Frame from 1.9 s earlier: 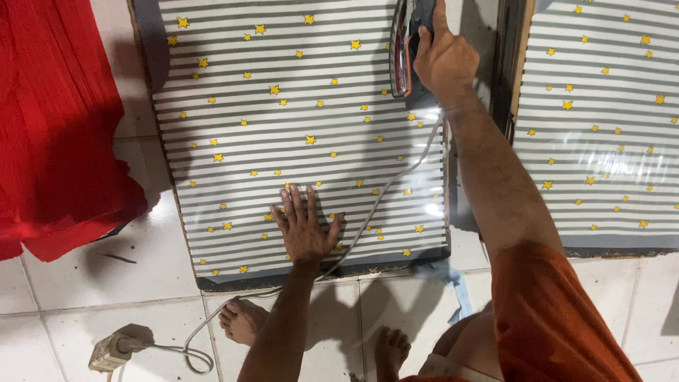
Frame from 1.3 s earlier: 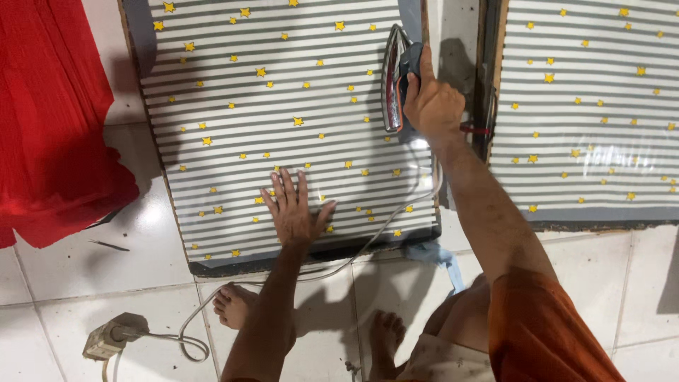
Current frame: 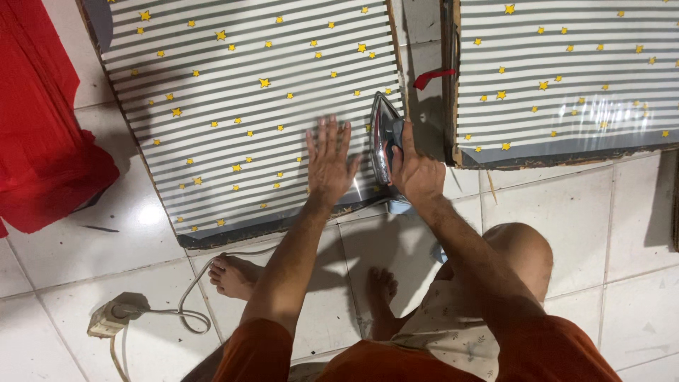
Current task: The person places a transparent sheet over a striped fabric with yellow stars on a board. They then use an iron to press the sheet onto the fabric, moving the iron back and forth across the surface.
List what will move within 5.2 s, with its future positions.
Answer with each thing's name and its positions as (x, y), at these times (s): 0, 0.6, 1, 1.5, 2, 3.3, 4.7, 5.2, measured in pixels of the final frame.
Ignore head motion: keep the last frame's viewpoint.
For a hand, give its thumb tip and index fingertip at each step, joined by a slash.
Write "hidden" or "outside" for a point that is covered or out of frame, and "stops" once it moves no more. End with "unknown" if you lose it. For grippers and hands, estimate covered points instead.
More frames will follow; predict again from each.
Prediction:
electric clothes iron: (386, 141) (391, 114) (387, 112) (392, 135) (378, 140) (183, 234) (198, 225) (193, 228)
left hand: (361, 152)/(348, 121) (356, 182)/(344, 152) (356, 184)/(343, 152) (339, 207)/(333, 180) (340, 217)/(327, 190) (223, 254)/(208, 236) (217, 252)/(205, 234) (211, 256)/(198, 239)
right hand: (396, 153)/(408, 125) (399, 119)/(415, 86) (393, 104)/(403, 85) (398, 130)/(406, 116) (382, 134)/(389, 119) (170, 240)/(168, 223) (213, 229)/(198, 207) (179, 229)/(181, 213)

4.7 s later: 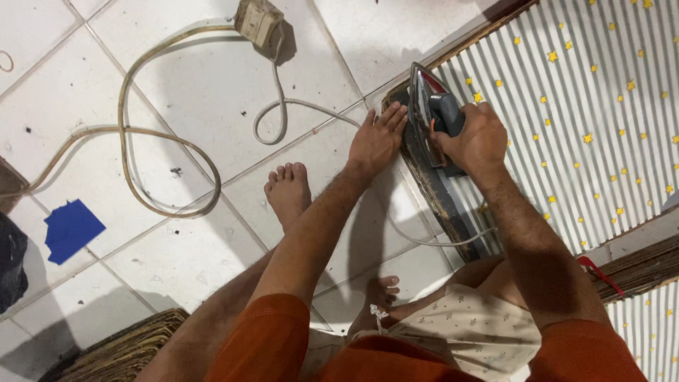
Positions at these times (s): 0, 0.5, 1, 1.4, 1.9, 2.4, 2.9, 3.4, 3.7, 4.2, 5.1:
electric clothes iron: (435, 119) (445, 121) (443, 113) (439, 103) (454, 121) (462, 126) (489, 169) (480, 94) (505, 142) (504, 173) (518, 220)
left hand: (395, 140)/(406, 119) (398, 140)/(408, 117) (393, 138)/(408, 117) (393, 135)/(410, 111) (398, 135)/(412, 108) (394, 132)/(411, 107) (437, 137)/(430, 93) (444, 152)/(430, 87) (445, 156)/(437, 88) (445, 157)/(436, 89) (433, 151)/(456, 90)
right hand: (438, 138)/(462, 116) (444, 107)/(458, 102) (442, 98)/(453, 94) (439, 91)/(448, 89) (451, 116)/(463, 113) (457, 121)/(470, 121) (488, 162)/(501, 160) (484, 71)/(492, 73) (509, 131)/(513, 132) (503, 172)/(514, 170) (535, 214)/(538, 224)

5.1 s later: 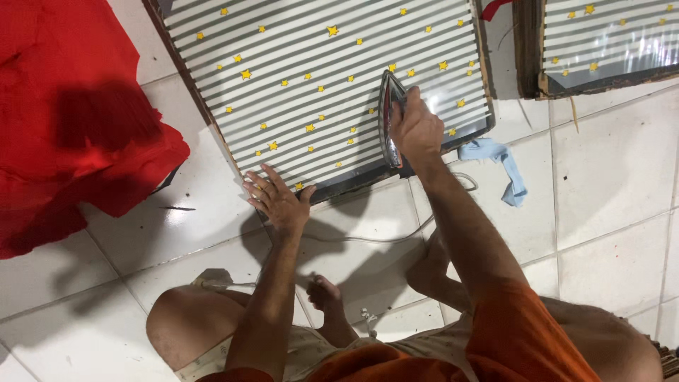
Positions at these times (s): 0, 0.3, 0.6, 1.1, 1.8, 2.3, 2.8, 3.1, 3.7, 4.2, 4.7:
electric clothes iron: (396, 121) (377, 128) (354, 146) (371, 141) (476, 105) (415, 122) (442, 87) (438, 86) (392, 73) (461, 39) (413, 62)
left hand: (313, 186)/(262, 164) (317, 184)/(264, 166) (310, 186)/(260, 162) (310, 190)/(264, 164) (315, 189)/(268, 164) (313, 190)/(266, 164) (318, 188)/(267, 154) (337, 155)/(319, 126) (339, 155)/(317, 127) stops
right hand: (393, 106)/(407, 99) (372, 118)/(382, 118) (347, 127)/(342, 147) (356, 133)/(364, 131) (485, 90)/(498, 85) (401, 118)/(406, 104) (439, 77)/(449, 66) (436, 76)/(448, 66) (387, 72)/(390, 64) (466, 21)/(483, 7) (405, 42)/(415, 43)

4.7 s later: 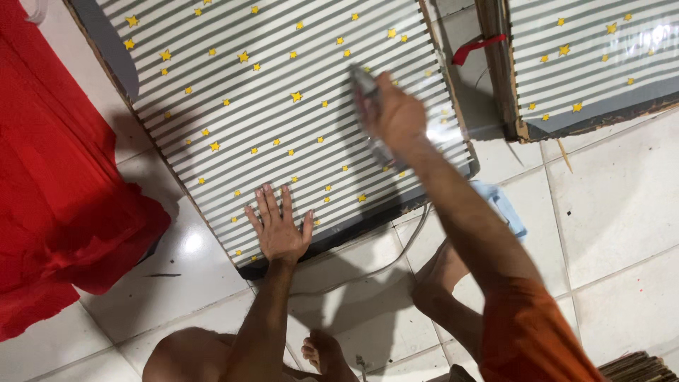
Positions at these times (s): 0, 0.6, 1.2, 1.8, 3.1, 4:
electric clothes iron: (375, 117) (438, 82) (363, 70) (369, 64) (319, 68) (351, 69)
left hand: (310, 212)/(283, 185) (313, 212)/(286, 188) (312, 211)/(285, 186) (311, 210)/(283, 186) (310, 212)/(283, 184) (287, 219)/(257, 195)
right hand: (363, 98)/(374, 98) (442, 60)/(461, 49) (348, 48)/(361, 35) (358, 34)/(367, 32) (310, 45)/(322, 17) (341, 43)/(352, 32)

